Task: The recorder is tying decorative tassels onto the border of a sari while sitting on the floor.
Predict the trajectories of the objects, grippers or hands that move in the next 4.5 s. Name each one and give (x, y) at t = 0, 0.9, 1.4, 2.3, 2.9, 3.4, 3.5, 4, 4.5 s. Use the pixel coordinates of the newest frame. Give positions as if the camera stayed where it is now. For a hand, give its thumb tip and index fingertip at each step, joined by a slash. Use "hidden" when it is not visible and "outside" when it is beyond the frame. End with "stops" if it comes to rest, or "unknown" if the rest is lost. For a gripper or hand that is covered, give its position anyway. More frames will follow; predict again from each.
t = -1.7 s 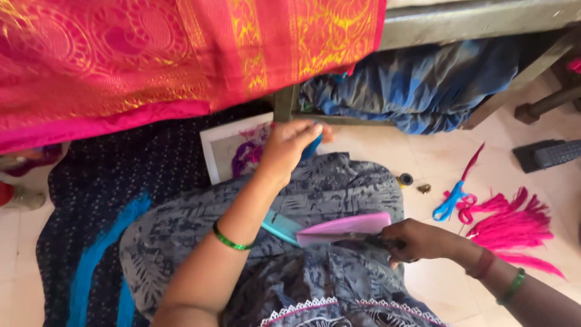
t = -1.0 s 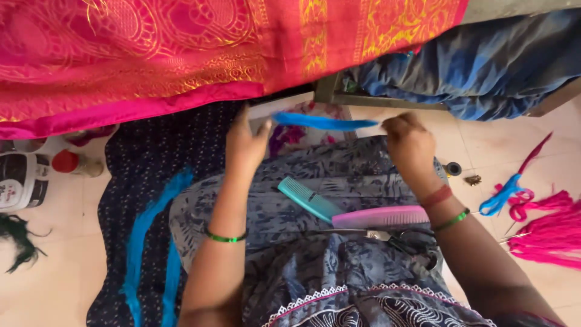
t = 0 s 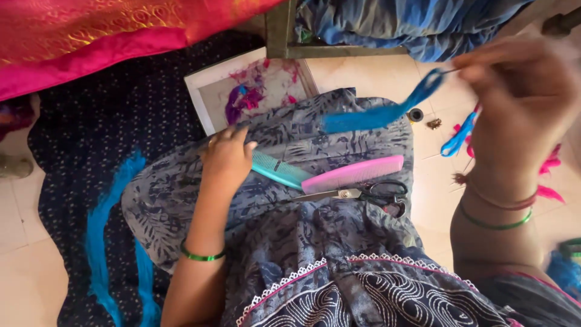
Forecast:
blue thread bundle with needle: (390, 113) (388, 130) (387, 135) (351, 152) (346, 148) stops
pink comb: (353, 174) (350, 164) (397, 140) (417, 122) (397, 125) (378, 135) (368, 140) (404, 122) (401, 126)
teal comb: (275, 169) (260, 183) stops
left hand: (255, 147)/(254, 131) (316, 75)/(319, 69) (343, 152)/(348, 152) (310, 172)/(312, 172) (302, 168)/(304, 169) (304, 171)/(305, 171) stops
right hand: (450, 79)/(461, 72) (383, 181)/(378, 172) (427, 165)/(428, 163) (412, 153)/(415, 154) (414, 157)/(416, 157) (396, 159)/(401, 156) (396, 159)/(401, 156) (415, 158)/(416, 152) (411, 163)/(412, 156)

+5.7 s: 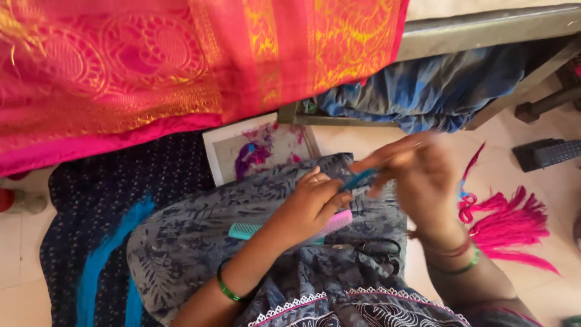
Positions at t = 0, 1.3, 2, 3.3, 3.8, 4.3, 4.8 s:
blue thread bundle with needle: (358, 180) (359, 168) hidden (325, 150) (334, 146) (387, 71) (435, 94)
pink and gold sari: (195, 64) (180, 65) (174, 65) (165, 58) (171, 61) stops
left hand: (344, 203)/(341, 200) (349, 127)/(345, 115) (338, 146)/(337, 130) (329, 127)/(344, 131) (330, 125)/(346, 123) (325, 118)/(334, 111) (335, 131)/(345, 131)
right hand: (400, 157)/(395, 152) (379, 153)/(382, 153) (360, 146)/(355, 141) (353, 121)/(356, 118) (378, 95)/(381, 96) outside outside/(561, 64)

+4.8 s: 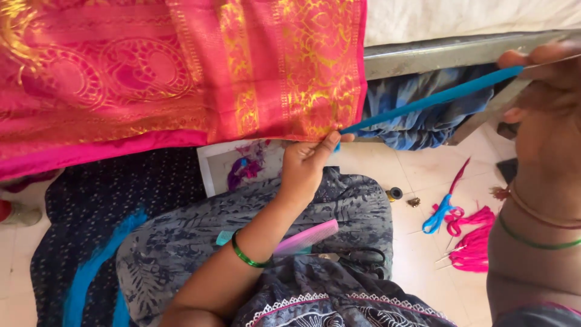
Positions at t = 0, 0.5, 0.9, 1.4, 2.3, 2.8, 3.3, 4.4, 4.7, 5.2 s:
blue thread bundle with needle: (427, 102) (348, 185) (328, 144) (333, 158) (321, 129) (321, 135) (323, 143) (351, 150) (348, 140) (343, 147)
pink comb: (303, 237) (303, 237) (303, 237) (303, 237) (364, 131) (368, 146) (329, 209) (326, 228) stops
pink and gold sari: (182, 73) (175, 76) (170, 68) (173, 74) (186, 81) (180, 65) (188, 62) (181, 57) (182, 58) (157, 53)
left hand: (335, 137)/(344, 137) (334, 142)/(336, 133) (329, 141)/(336, 142) (326, 127)/(327, 132) (329, 108)/(335, 113) (326, 111)/(332, 123) (333, 124)/(337, 130) (346, 117)/(350, 125) (355, 123)/(352, 125) (339, 121)/(336, 115)
right hand: outside/(537, 74) (407, 218)/(384, 227) (361, 136)/(337, 133) (337, 139)/(330, 138) (360, 149)/(350, 138) (372, 142)/(357, 131) (342, 209)/(332, 195) (357, 133)/(361, 129) (292, 59)/(294, 44) outside

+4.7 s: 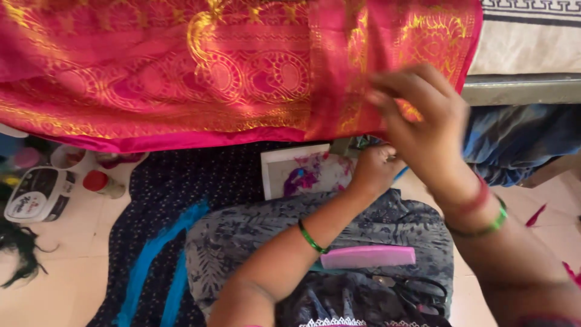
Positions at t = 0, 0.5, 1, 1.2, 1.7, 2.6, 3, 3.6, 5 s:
blue thread bundle with needle: (400, 173) (395, 179) (388, 185) (386, 188) hidden hidden (381, 184) (384, 193) (379, 193)
pink and gold sari: (259, 74) (237, 67) (258, 66) (265, 68) (273, 73) (278, 80) (277, 82) (264, 80) (276, 82)
thin gold thread strand: hidden (230, 9) (385, 183) (413, 191) (409, 191) (399, 192) (406, 186) (400, 162) (401, 162)
left hand: (411, 157)/(407, 159) (393, 152)/(390, 145) (399, 156)/(404, 164) (392, 154)/(398, 158) (395, 157)/(400, 161) (403, 164)/(407, 170) (393, 158)/(394, 164) (397, 168)/(399, 167) (388, 163)/(391, 167)
right hand: (371, 93)/(376, 81) (244, 15)/(245, 5) (408, 181)/(404, 175) (449, 190)/(444, 188) outside/(580, 188) (404, 201)/(414, 186) (418, 207)/(414, 189) (418, 160)/(409, 153) (420, 168)/(421, 161)

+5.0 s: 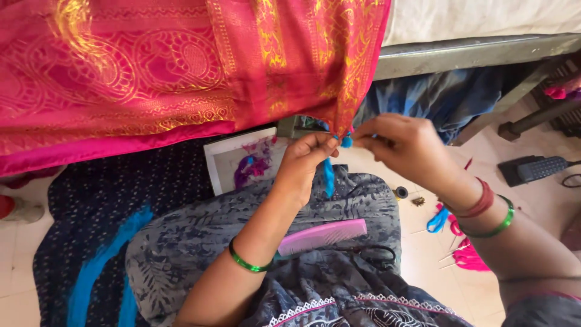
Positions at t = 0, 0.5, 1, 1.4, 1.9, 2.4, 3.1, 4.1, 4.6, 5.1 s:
blue thread bundle with needle: (328, 173) (337, 140) (332, 139) (316, 169) (296, 155) (318, 147) (308, 155) (349, 145) (342, 145) hidden
pink and gold sari: (200, 71) (190, 70) (193, 69) (192, 69) (174, 65) (182, 69) (188, 65) (196, 65) (189, 63) (188, 63)
thin gold thread strand: (343, 139) (341, 139) (339, 148) (340, 160) (295, 132) (326, 133) (310, 139) (343, 138) (338, 136) (342, 145)
left hand: (332, 142)/(335, 145) (336, 142)/(337, 146) (329, 139)/(329, 140) (327, 141)/(328, 141) (320, 142)/(315, 139) (335, 144)/(332, 140) (328, 146)/(323, 143) (344, 150)/(333, 146) (332, 141)/(327, 137) (344, 154)/(340, 152)
right hand: (360, 142)/(360, 136) (347, 146)/(345, 137) (352, 167)/(353, 162) (359, 182)/(357, 175) (298, 134)/(292, 123) (329, 130)/(332, 119) (335, 137)/(316, 135) (348, 136)/(346, 137) (346, 136)/(348, 139) (352, 144)/(355, 140)

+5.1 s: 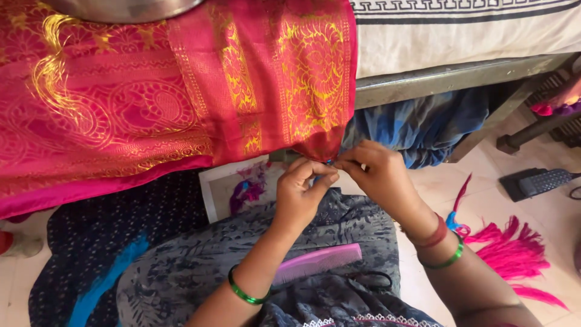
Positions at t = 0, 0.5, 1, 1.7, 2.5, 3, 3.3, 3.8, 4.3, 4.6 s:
blue thread bundle with needle: hidden hidden hidden (333, 169) (329, 183) stops
thin gold thread strand: (333, 166) (327, 163) (327, 168) (333, 175) (323, 158) (323, 157) (330, 164) (312, 158) (317, 163) (324, 168)
left hand: (335, 175)/(331, 173) (327, 171)/(325, 170) (324, 171)/(323, 170) (335, 186)/(331, 176) (313, 161)/(310, 161) (311, 159)/(308, 160) (325, 166)/(323, 163) (312, 164)/(312, 164) (315, 169)/(310, 167) (322, 174)/(317, 170)
right hand: (342, 166)/(345, 161) (338, 165)/(335, 154) (337, 168)/(333, 158) (337, 175)/(337, 173) (342, 162)/(333, 157) (342, 164)/(338, 159) (337, 169)/(338, 163) (323, 167)/(318, 156) (325, 165)/(324, 158) (332, 174)/(332, 166)

